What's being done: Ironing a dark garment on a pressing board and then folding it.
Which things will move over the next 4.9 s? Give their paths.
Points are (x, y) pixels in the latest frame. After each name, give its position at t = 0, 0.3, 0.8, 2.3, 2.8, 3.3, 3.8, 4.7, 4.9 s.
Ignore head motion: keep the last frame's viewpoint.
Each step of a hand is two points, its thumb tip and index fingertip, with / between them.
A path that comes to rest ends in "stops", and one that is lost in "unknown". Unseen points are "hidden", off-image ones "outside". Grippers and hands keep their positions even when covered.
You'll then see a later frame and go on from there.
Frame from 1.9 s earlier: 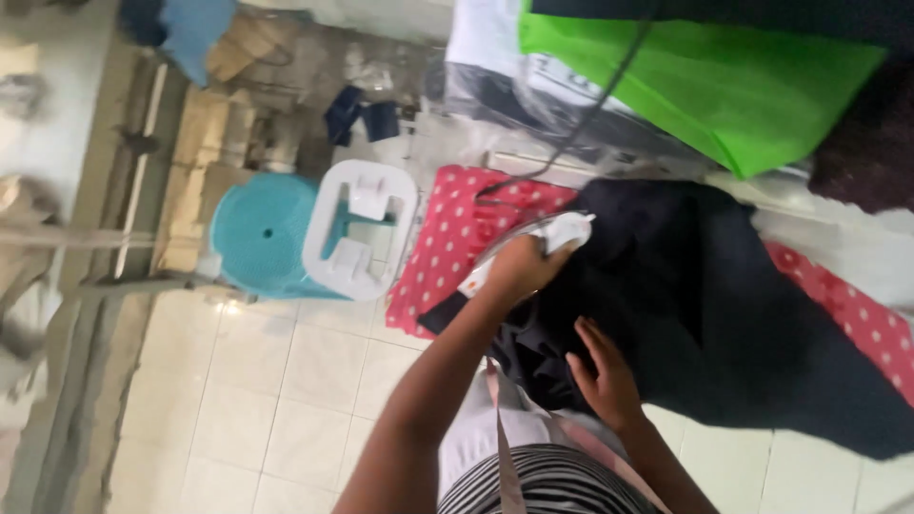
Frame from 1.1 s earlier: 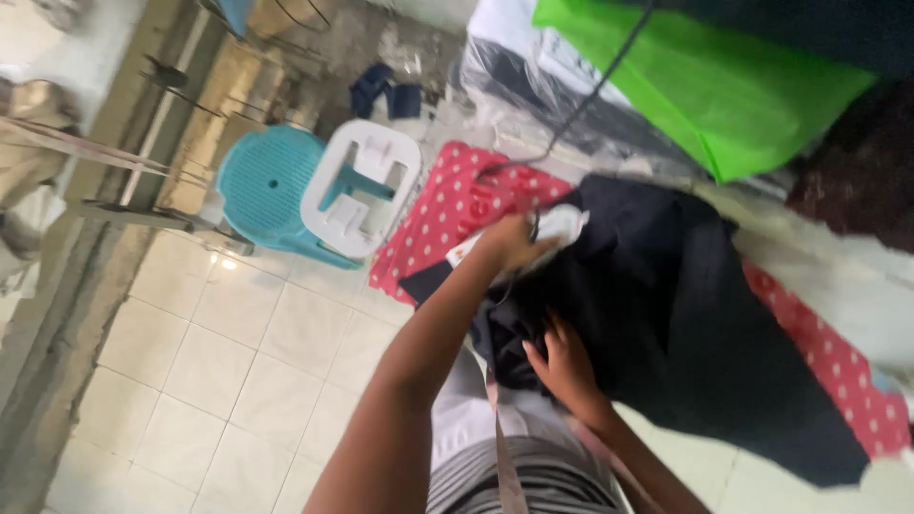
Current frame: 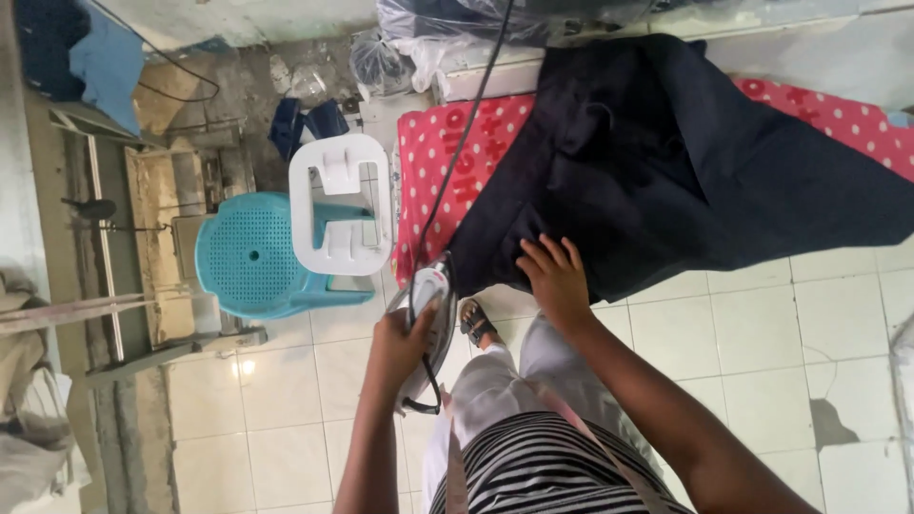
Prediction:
white electric iron: (423, 328) (426, 307) (493, 269) (517, 198) (525, 189) (505, 214) (518, 212) (534, 176) (534, 174)
dark navy garment: (657, 178) (667, 190) (687, 190) (655, 188) (661, 183) (669, 177) (677, 170) (683, 160) (669, 175)
left hand: (437, 305)/(426, 337) (441, 290)/(430, 324) (504, 260)/(488, 286) (533, 171)/(512, 205) (545, 152)/(527, 185) (530, 182)/(510, 208) (541, 186)/(517, 220) (558, 139)/(537, 176) (562, 141)/(539, 180)
right hand: (524, 269)/(517, 260) (521, 320)/(505, 314) (527, 326)/(516, 314) (787, 130)/(741, 133) unknown

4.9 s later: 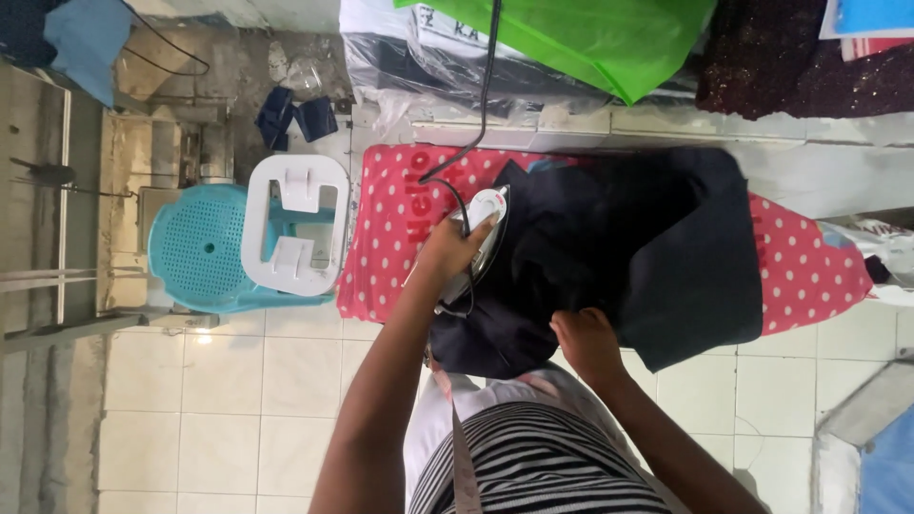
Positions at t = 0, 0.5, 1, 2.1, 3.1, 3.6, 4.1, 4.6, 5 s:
white electric iron: (468, 244) (469, 256) (497, 211) (486, 239) (480, 243) (422, 321) (468, 264) (496, 223) (498, 213)
dark navy garment: (607, 260) (612, 257) (600, 265) (592, 277) stops
left hand: (497, 220)/(474, 249) (497, 237)/(470, 259) (536, 189)/(507, 215) (509, 218)/(481, 244) (508, 213)/(482, 245) (446, 315)/(421, 344) (498, 241)/(470, 269) (524, 198)/(496, 225) (523, 186)/(495, 210)
right hand: (551, 325)/(555, 323) (556, 282)/(560, 271) (570, 188)/(578, 167) (571, 209)/(578, 192) (578, 212)/(584, 191) (494, 217)/(496, 176) (549, 199)/(551, 170) (560, 215)/(564, 190) (564, 218)/(564, 189)

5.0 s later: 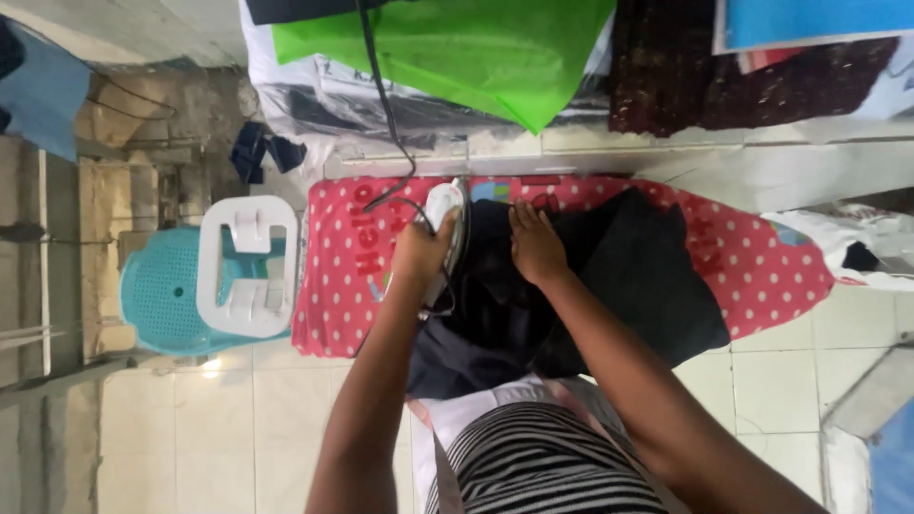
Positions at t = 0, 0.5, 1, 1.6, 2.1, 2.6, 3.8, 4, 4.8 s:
white electric iron: (434, 246) (445, 247) (439, 265) (437, 262) (420, 279) (424, 272) (437, 260) (425, 264) (397, 315)
left hand: (454, 217)/(434, 241) (475, 225)/(447, 233) (468, 246)/(434, 272) (452, 243)/(436, 258) (438, 253)/(421, 263) (443, 252)/(422, 264) (459, 229)/(442, 245) (450, 238)/(432, 254) (412, 294)/(396, 311)
right hand: (512, 240)/(510, 211) (512, 245)/(508, 214) (512, 247)/(507, 212) (495, 259)/(506, 220) (501, 247)/(500, 223) stops

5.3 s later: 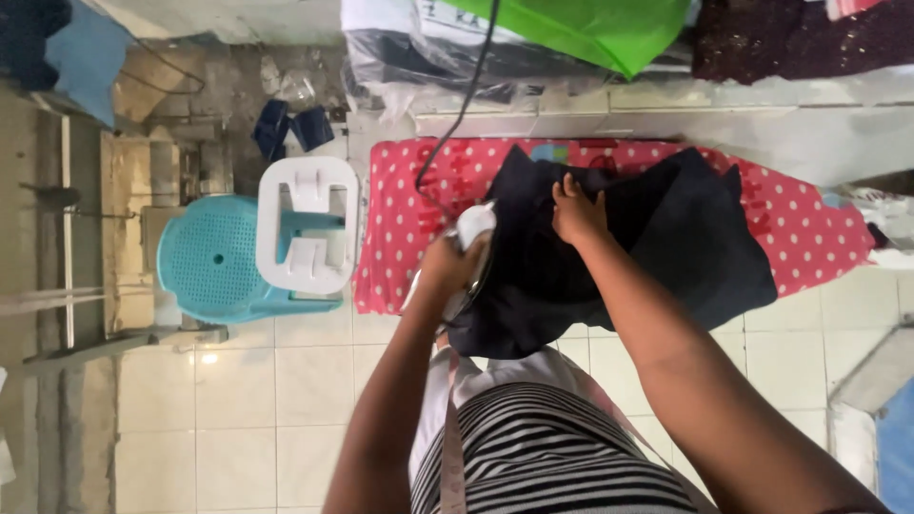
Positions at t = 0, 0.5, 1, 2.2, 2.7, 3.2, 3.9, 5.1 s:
white electric iron: (457, 261) (394, 339) (305, 276) (315, 235) stops
dark navy garment: (600, 250) (595, 251) (598, 251) (577, 271) (665, 373) (729, 484) outside outside
left hand: (486, 235)/(463, 262) (414, 329)/(393, 354) (308, 253)/(300, 270) (376, 329)/(353, 310) (520, 373)/(507, 329) (465, 502)/(458, 478) outside outside/(524, 471)
right hand: (557, 207)/(556, 185) (558, 207)/(558, 187) (454, 229)/(483, 197) (553, 211)/(558, 185) (731, 424)/(719, 419) outside outside outside

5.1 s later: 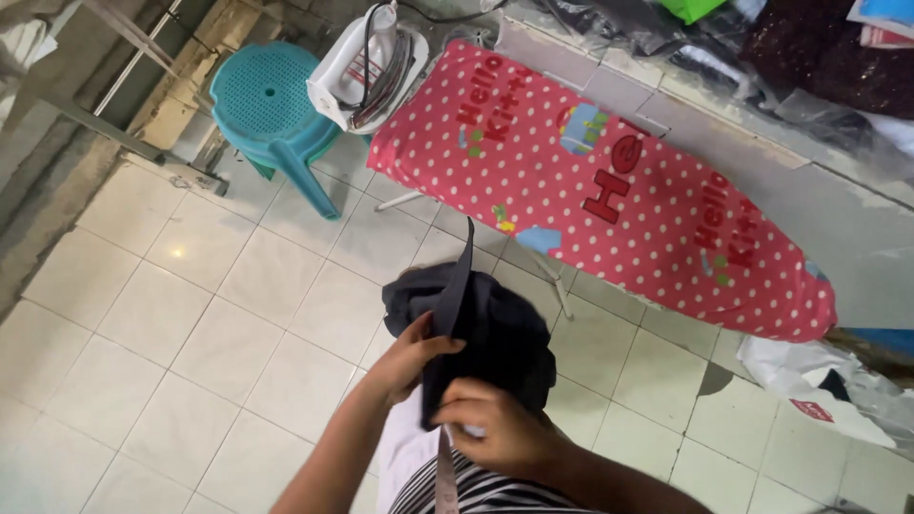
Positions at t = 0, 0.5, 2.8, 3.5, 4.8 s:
white electric iron: (371, 69) (371, 69) (371, 69) (371, 69) (485, 125)
dark navy garment: (471, 336) (423, 367) (643, 240) (563, 173) (591, 224)
left hand: (458, 340)/(443, 313) (383, 405)/(419, 337) (414, 151)/(409, 155) (432, 81)/(419, 92) (517, 118)/(488, 126)
right hand: (449, 426)/(435, 424) (463, 286)/(468, 256) (861, 168)/(872, 182) (658, 160)/(666, 169) (659, 154)/(667, 172)

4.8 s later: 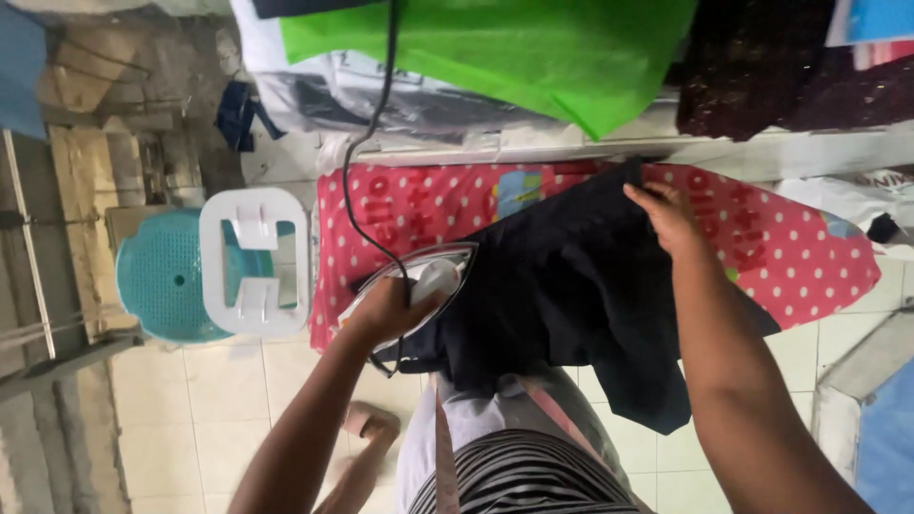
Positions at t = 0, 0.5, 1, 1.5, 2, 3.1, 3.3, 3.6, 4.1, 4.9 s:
white electric iron: (408, 293) (481, 252) (391, 303) (494, 253) (370, 325) (523, 240) (544, 226) (573, 220) (508, 256) (432, 291)
left hand: (439, 301)/(413, 312) (528, 251)/(490, 260) (421, 312)/(382, 332) (544, 248)/(505, 259) (400, 329)/(370, 348) (575, 237)/(528, 253) (595, 227)/(547, 242) (630, 220)/(581, 232) (566, 259)/(513, 268) (469, 294)/(435, 312)
right hand: (612, 185)/(629, 186) (616, 186)/(635, 187) (611, 185)/(624, 187) (617, 185)/(636, 184) (613, 185)/(634, 184) (651, 209)/(656, 201) (646, 214)/(651, 207) (648, 217)/(655, 210) (641, 222)/(657, 207) (530, 263)/(508, 237)

